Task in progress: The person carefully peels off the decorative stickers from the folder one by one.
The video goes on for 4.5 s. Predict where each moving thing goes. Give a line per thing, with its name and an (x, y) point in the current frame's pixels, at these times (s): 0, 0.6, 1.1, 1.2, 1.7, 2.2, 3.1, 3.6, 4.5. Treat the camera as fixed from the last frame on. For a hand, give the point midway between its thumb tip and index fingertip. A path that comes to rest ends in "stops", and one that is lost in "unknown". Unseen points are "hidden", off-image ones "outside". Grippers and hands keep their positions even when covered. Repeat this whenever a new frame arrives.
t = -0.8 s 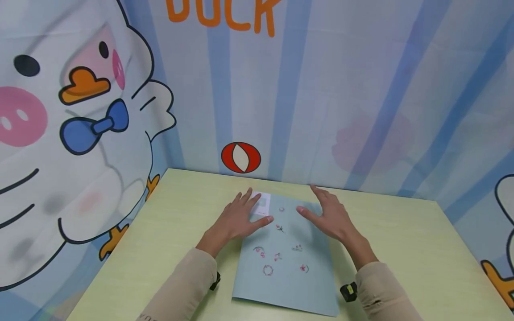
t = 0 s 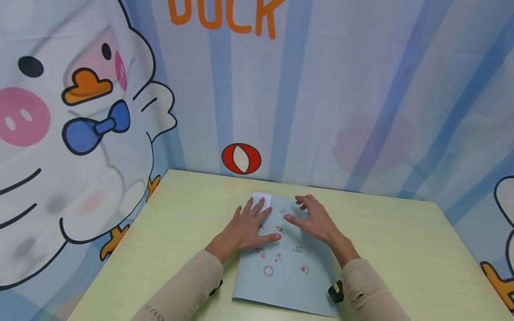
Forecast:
right hand: (287, 203) (281, 208) stops

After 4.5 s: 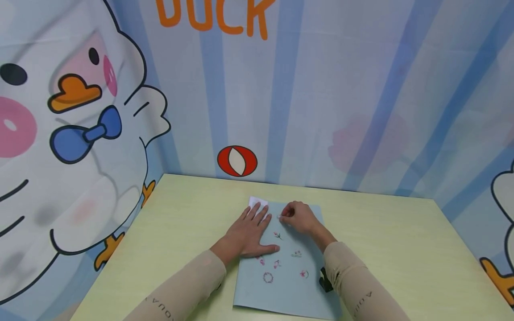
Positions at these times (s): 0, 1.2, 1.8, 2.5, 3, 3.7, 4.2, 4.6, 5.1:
small round wreath sticker: (279, 218) (280, 217) (283, 218) (304, 213) (323, 215) (341, 218) (346, 219) stops
right hand: (279, 212) (281, 210) (284, 211) (303, 206) (321, 209) (337, 212) stops

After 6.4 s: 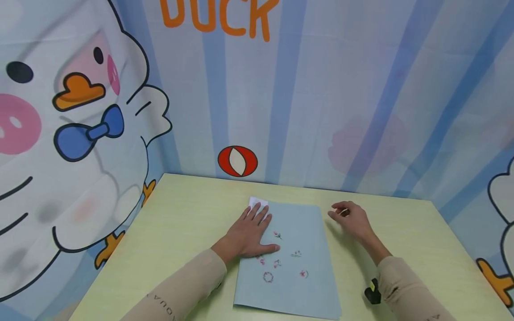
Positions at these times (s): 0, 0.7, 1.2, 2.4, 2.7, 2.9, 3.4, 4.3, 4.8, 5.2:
light blue paper folder: (287, 258) (287, 258) (286, 255) (285, 240) stops
flower sprig sticker: (278, 235) (278, 235) (278, 235) (278, 235) (278, 235) (278, 235) (278, 216) (283, 219) (278, 217) (276, 216)
right hand: (325, 206) (297, 209) (282, 218) (278, 218) stops

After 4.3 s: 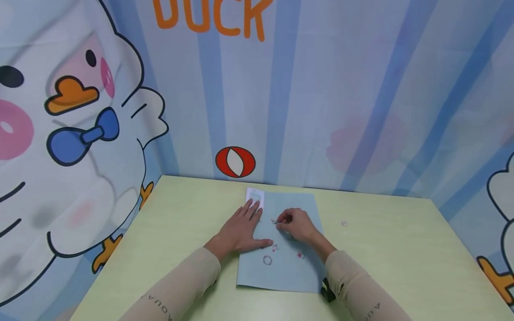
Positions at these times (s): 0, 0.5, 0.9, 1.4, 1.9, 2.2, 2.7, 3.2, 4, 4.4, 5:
flower sprig sticker: (275, 222) (273, 221) (273, 220) (274, 223) (285, 214) (293, 214) (311, 214) (328, 212) (354, 218) (355, 223) (352, 223)
right hand: (275, 218) (276, 217) (277, 217) (277, 217) (287, 210) (294, 209) (309, 207) (323, 204) (349, 210) (351, 214) (351, 214)

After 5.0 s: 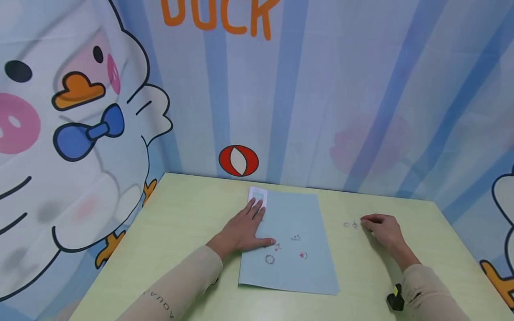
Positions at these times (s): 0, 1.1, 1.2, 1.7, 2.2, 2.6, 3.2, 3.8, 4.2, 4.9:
right hand: (354, 215) (327, 205) (323, 205) (306, 212) (297, 218) (296, 221) (294, 227) stops

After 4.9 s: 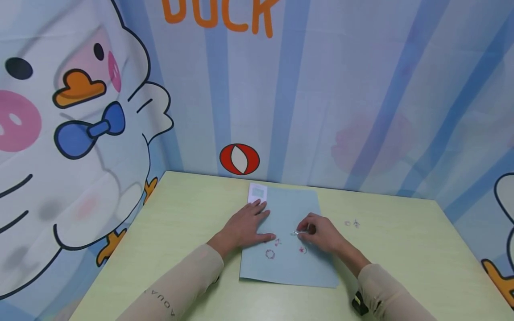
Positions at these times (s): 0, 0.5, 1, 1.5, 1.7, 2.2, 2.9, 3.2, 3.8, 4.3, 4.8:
small floral cluster sticker: (296, 233) (295, 233) (296, 233) (296, 232) (297, 232) (302, 223) (317, 217) (319, 218) (326, 217) (333, 217) (352, 215)
right hand: (295, 227) (296, 228) (297, 227) (297, 226) (298, 225) (303, 219) (316, 213) (318, 212) (324, 208) (329, 209) (347, 206)

